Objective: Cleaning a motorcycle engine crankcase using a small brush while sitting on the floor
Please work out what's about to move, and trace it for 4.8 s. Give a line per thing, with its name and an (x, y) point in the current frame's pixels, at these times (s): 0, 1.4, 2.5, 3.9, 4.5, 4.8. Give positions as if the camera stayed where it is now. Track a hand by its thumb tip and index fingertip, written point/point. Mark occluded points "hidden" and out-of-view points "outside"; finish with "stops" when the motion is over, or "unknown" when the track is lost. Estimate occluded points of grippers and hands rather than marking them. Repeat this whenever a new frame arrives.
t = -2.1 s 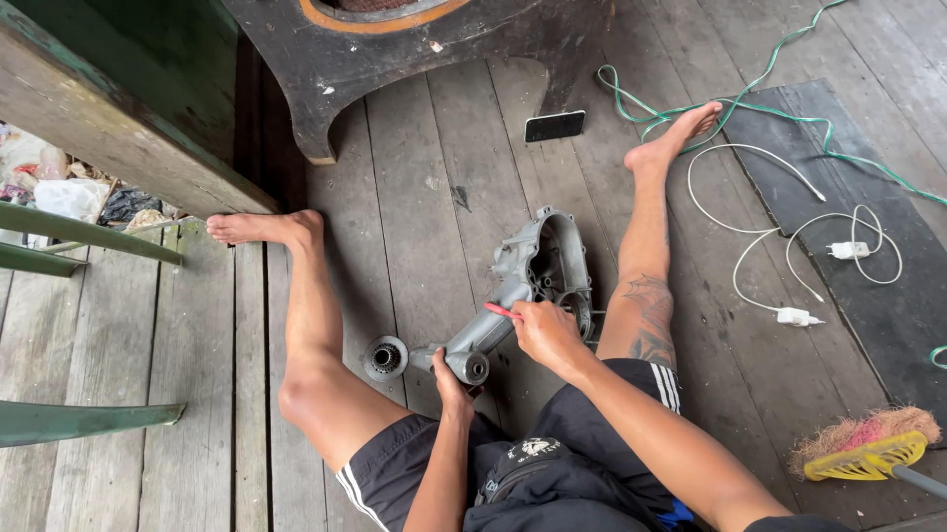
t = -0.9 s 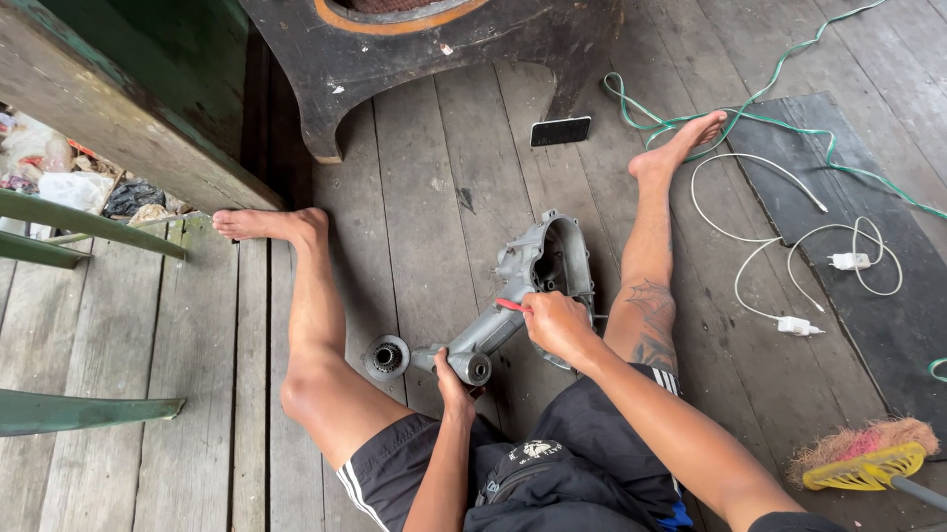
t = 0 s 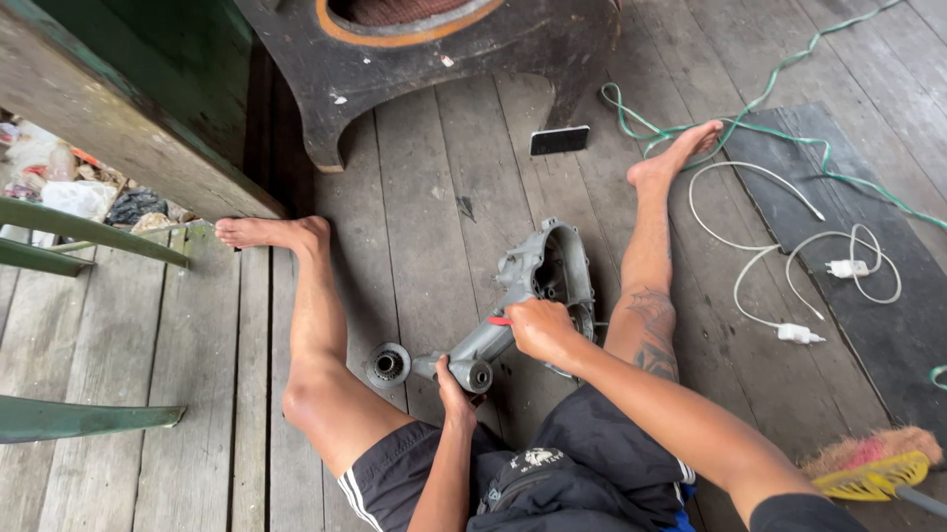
red toothbrush: (503, 321) (504, 315) (505, 312) (536, 304) (519, 329) (534, 327)
right hand: (516, 327)/(516, 326) (518, 326)/(518, 327) (516, 324)/(516, 324) (551, 317)/(545, 313) (535, 343)/(533, 342) (549, 340)/(546, 339)

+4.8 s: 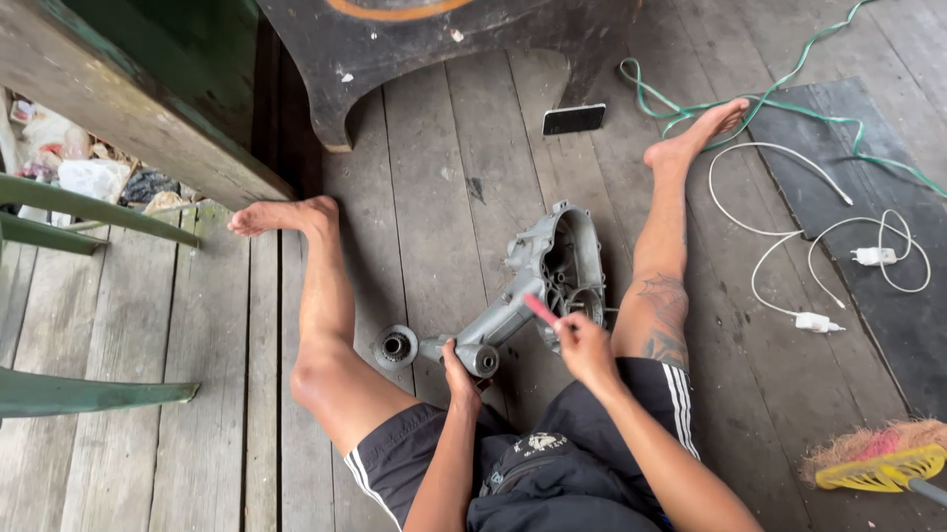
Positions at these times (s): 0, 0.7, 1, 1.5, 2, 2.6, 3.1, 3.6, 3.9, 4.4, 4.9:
red toothbrush: (545, 313) (513, 346) (530, 321) (515, 339) (506, 353) (525, 329) (525, 326) (533, 317) (506, 355) stops
right hand: (559, 327)/(556, 326) (533, 356)/(527, 374) (543, 333)/(539, 349) (531, 353)/(530, 372) (524, 360)/(529, 382) (538, 340)/(540, 364) (536, 337)/(540, 362) (545, 329)/(545, 351) (523, 363)/(526, 387) stops

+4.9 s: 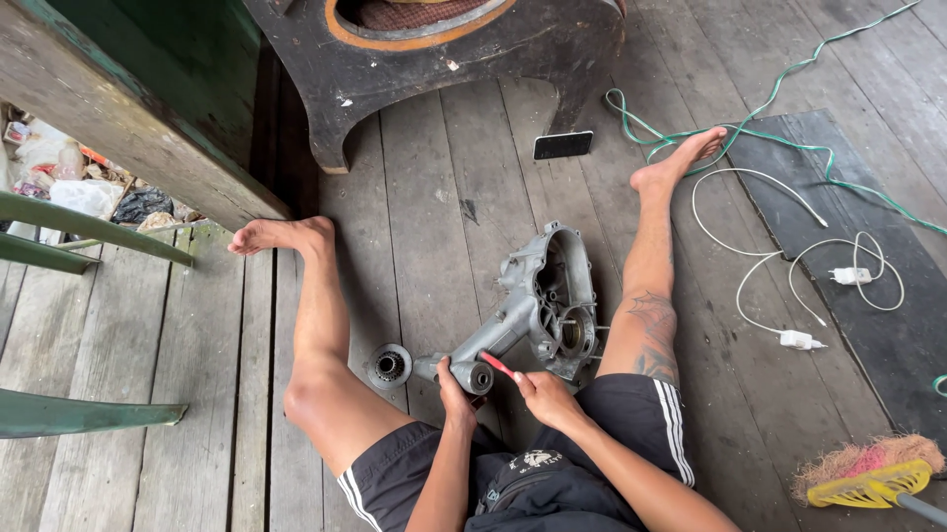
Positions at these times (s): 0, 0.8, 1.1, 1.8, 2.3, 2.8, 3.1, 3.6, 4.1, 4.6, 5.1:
red toothbrush: (502, 368) (505, 361) (498, 366) (502, 369) (507, 361) (516, 347) (506, 367) (515, 351) (506, 361) (506, 378) (515, 367)

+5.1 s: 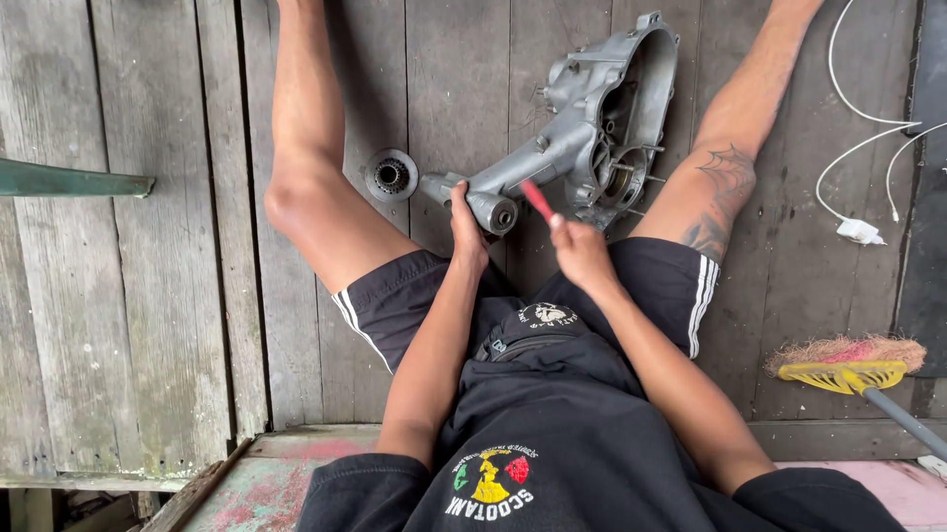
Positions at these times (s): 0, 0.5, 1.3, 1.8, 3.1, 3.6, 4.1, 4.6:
red toothbrush: (542, 205) (544, 209) (633, 125) (622, 176) (623, 152) (796, 8) (611, 174) (605, 168)
right hand: (556, 219)/(555, 246) (557, 227)/(552, 252) (650, 145)/(632, 175) (635, 200)/(619, 225) (643, 158)/(656, 198) (819, 10)/(862, 37) (626, 188)/(631, 184) (608, 177)/(611, 172)

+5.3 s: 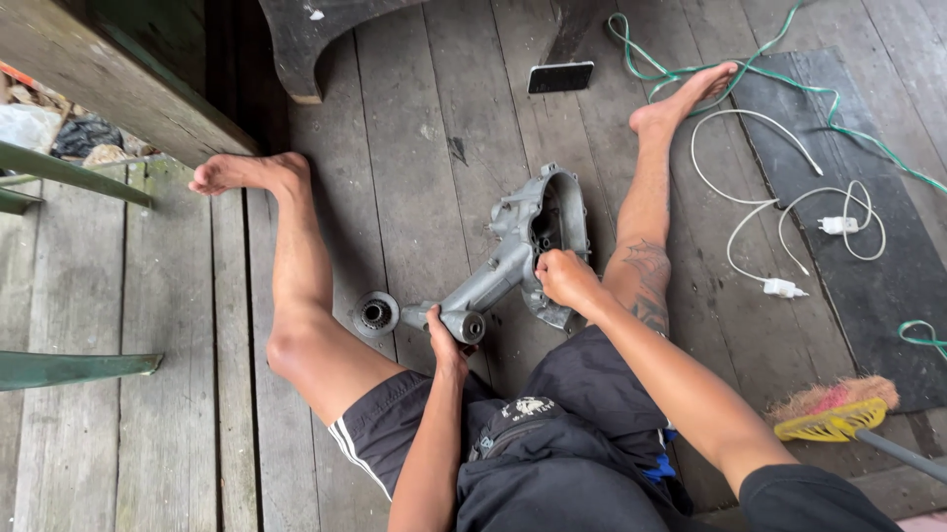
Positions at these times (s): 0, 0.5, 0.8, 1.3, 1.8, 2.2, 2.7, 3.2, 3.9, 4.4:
red toothbrush: (539, 272) (541, 271) (551, 273) (546, 273) (545, 273) (544, 273) (546, 273) (558, 270) (552, 266) (584, 286)
right hand: (538, 277)/(540, 280) (544, 276)/(546, 280) (566, 283)/(566, 285) (555, 280)/(556, 282) (554, 281)/(555, 287) (548, 278)/(550, 283) (553, 277)/(555, 283) (567, 273)/(573, 276) (565, 269)/(564, 270) (597, 290)/(594, 290)

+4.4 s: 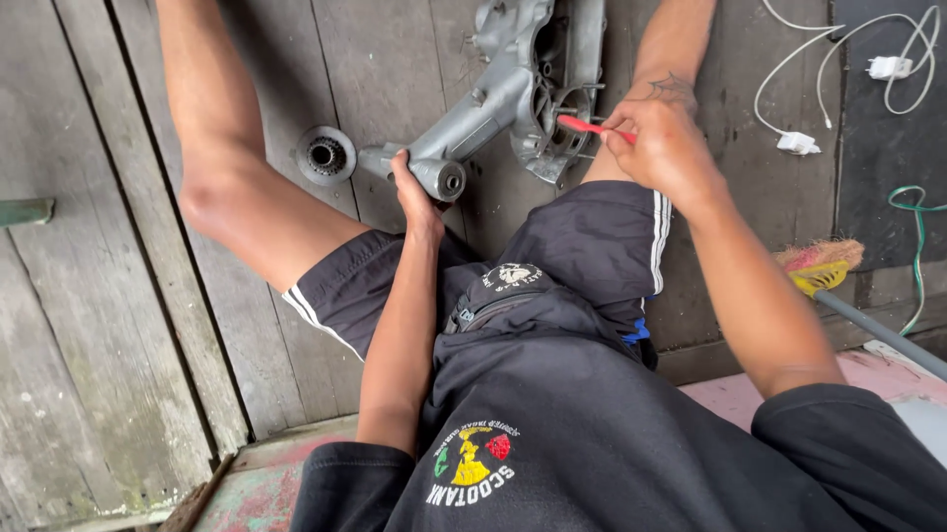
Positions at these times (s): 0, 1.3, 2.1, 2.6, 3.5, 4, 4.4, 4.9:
red toothbrush: (592, 129) (558, 169) (592, 128) (577, 156) (536, 144) (512, 128) (494, 146) (503, 184)
right hand: (608, 136)/(604, 136) (567, 189)/(564, 183) (606, 141)/(603, 141) (596, 166)/(593, 173) (545, 156)/(541, 148) (524, 138)/(521, 136) (503, 155)/(499, 154) (516, 189)/(512, 193)

